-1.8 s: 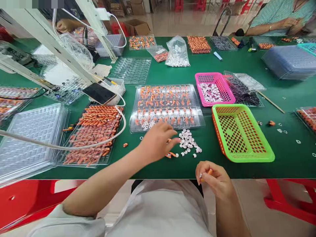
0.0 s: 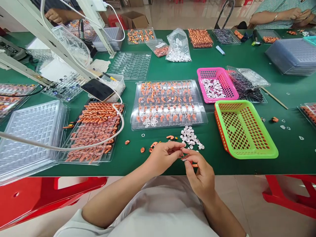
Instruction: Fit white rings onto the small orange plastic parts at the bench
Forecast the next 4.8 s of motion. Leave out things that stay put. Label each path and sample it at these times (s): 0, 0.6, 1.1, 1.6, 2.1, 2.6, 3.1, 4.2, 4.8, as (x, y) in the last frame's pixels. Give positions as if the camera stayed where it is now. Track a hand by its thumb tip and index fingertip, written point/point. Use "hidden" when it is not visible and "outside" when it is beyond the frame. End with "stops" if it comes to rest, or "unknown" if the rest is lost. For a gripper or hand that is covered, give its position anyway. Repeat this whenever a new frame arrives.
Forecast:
curved orange plastic part with wired end: (193, 165) (190, 160) (185, 158) (184, 158) (186, 160) (185, 161) (179, 160) hidden (181, 158)
small white plastic ring piece: (183, 151) (175, 158) (176, 158) (176, 159) (176, 164) (175, 165) (176, 160) hidden (174, 157)
left hand: (183, 152)/(186, 147) (177, 162)/(178, 157) (177, 162)/(181, 157) (176, 162)/(181, 157) (176, 165)/(182, 163) (175, 166)/(183, 163) (177, 164)/(182, 160) (176, 165)/(180, 163) (176, 157)/(175, 156)
right hand: (188, 163)/(185, 163) (185, 159)/(184, 163) (180, 156)/(181, 162) (179, 158)/(181, 165) (179, 162)/(180, 165) (176, 162)/(180, 166) (181, 160)/(180, 162) (181, 163)/(182, 165) (179, 160)/(177, 158)

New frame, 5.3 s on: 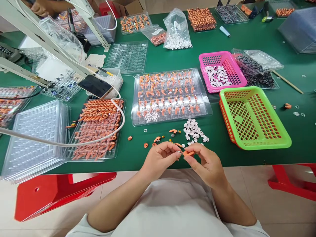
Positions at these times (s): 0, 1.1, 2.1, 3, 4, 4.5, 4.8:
curved orange plastic part with wired end: (188, 153) (187, 153) (186, 157) (186, 160) (188, 160) (184, 160) (175, 157)
small white plastic ring piece: (179, 154) (181, 154) hidden (180, 157) (186, 161) (182, 161) (173, 158)
small round orange cap: (145, 145) (145, 145) (145, 145) (145, 145) (144, 145) (156, 146) (163, 147)
left hand: (183, 153)/(180, 152) (181, 152)/(183, 151) (183, 156)/(182, 155) (183, 157)/(181, 152) (150, 148)/(150, 141) (147, 147)/(150, 144) (173, 152)/(174, 150)
right hand: (187, 157)/(185, 152) (188, 151)/(187, 150) (188, 156)/(187, 156) (192, 158)/(186, 153) (190, 161)/(187, 162) (186, 160)/(184, 162) (179, 161)/(175, 161)

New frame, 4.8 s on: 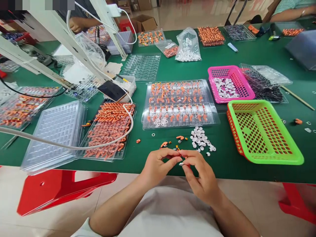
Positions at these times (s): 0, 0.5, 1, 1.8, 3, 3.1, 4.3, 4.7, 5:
curved orange plastic part with wired end: (183, 163) (189, 164) (191, 160) (192, 162) (186, 160) (187, 160) (190, 162) (195, 163) (195, 162)
small white plastic ring piece: (181, 164) (187, 165) (190, 159) (191, 161) hidden hidden hidden hidden hidden
small round orange cap: (171, 152) (185, 155) (187, 158) (188, 159) (184, 158) (186, 159) hidden hidden hidden
left hand: (181, 158)/(181, 157) (186, 159)/(189, 154) (190, 163)/(190, 157) (190, 164)/(193, 157) (188, 162)/(189, 156) (187, 161)/(188, 156) (190, 162)/(188, 160) (195, 166)/(193, 164) (194, 166)/(192, 164)
right hand: (186, 167)/(183, 167) (192, 169)/(190, 167) (194, 159)/(194, 164) (195, 160)/(198, 167) (189, 158)/(188, 158) (190, 159)/(189, 159) (192, 166)/(189, 161) (200, 160)/(196, 159) (200, 162)/(195, 157)

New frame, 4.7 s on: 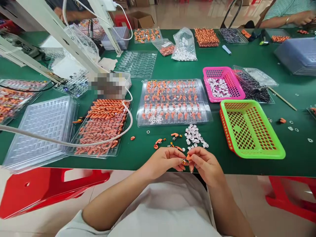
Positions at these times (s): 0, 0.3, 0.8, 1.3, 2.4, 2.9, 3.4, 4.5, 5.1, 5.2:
curved orange plastic part with wired end: (188, 158) (187, 157) (186, 159) (186, 157) (182, 161) (183, 160) (183, 156) (183, 157) (184, 158) (185, 160)
left hand: (187, 161)/(186, 160) (187, 161)/(185, 159) (186, 159)/(184, 158) (186, 159)/(184, 158) (184, 165)/(186, 163) (184, 162)/(187, 160) (184, 159)/(185, 152) (182, 156)/(186, 153) (185, 159)/(189, 155) (185, 161)/(189, 157)
right hand: (193, 155)/(189, 155) (192, 158)/(188, 153) (188, 161)/(186, 161) (189, 160)/(186, 157) (190, 160)/(186, 154) (185, 158)/(185, 159) (188, 158)/(186, 160) (188, 158)/(185, 157) (187, 157)/(186, 160) (186, 157)/(187, 161)

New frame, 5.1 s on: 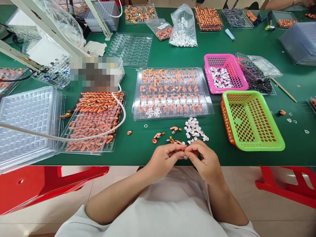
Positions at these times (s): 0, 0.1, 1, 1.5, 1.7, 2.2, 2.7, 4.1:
curved orange plastic part with wired end: (185, 153) (185, 154) (182, 153) (181, 153) (181, 153) (181, 155) (180, 153) (185, 146)
left hand: (186, 154)/(190, 150) (186, 155)/(190, 151) (182, 152)/(185, 149) (180, 153)/(185, 150) (181, 152)/(186, 149) (179, 154)/(185, 151) (179, 151)/(183, 149) (181, 148)/(186, 145)

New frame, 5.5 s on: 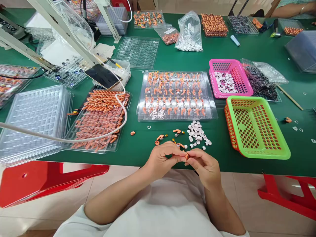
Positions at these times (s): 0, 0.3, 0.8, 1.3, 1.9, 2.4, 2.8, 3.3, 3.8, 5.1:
curved orange plastic part with wired end: (187, 157) (188, 159) (188, 159) (188, 159) (188, 160) (187, 159) (187, 157) (187, 159) (187, 160) (188, 151)
left hand: (187, 158)/(188, 157) (187, 160)/(190, 159) (186, 161)/(189, 160) (186, 161)/(188, 159) (185, 161)/(187, 160) (182, 160)/(187, 159) (182, 159)/(187, 158) (180, 162)/(187, 162) (181, 163)/(189, 162) (190, 153)/(187, 150)

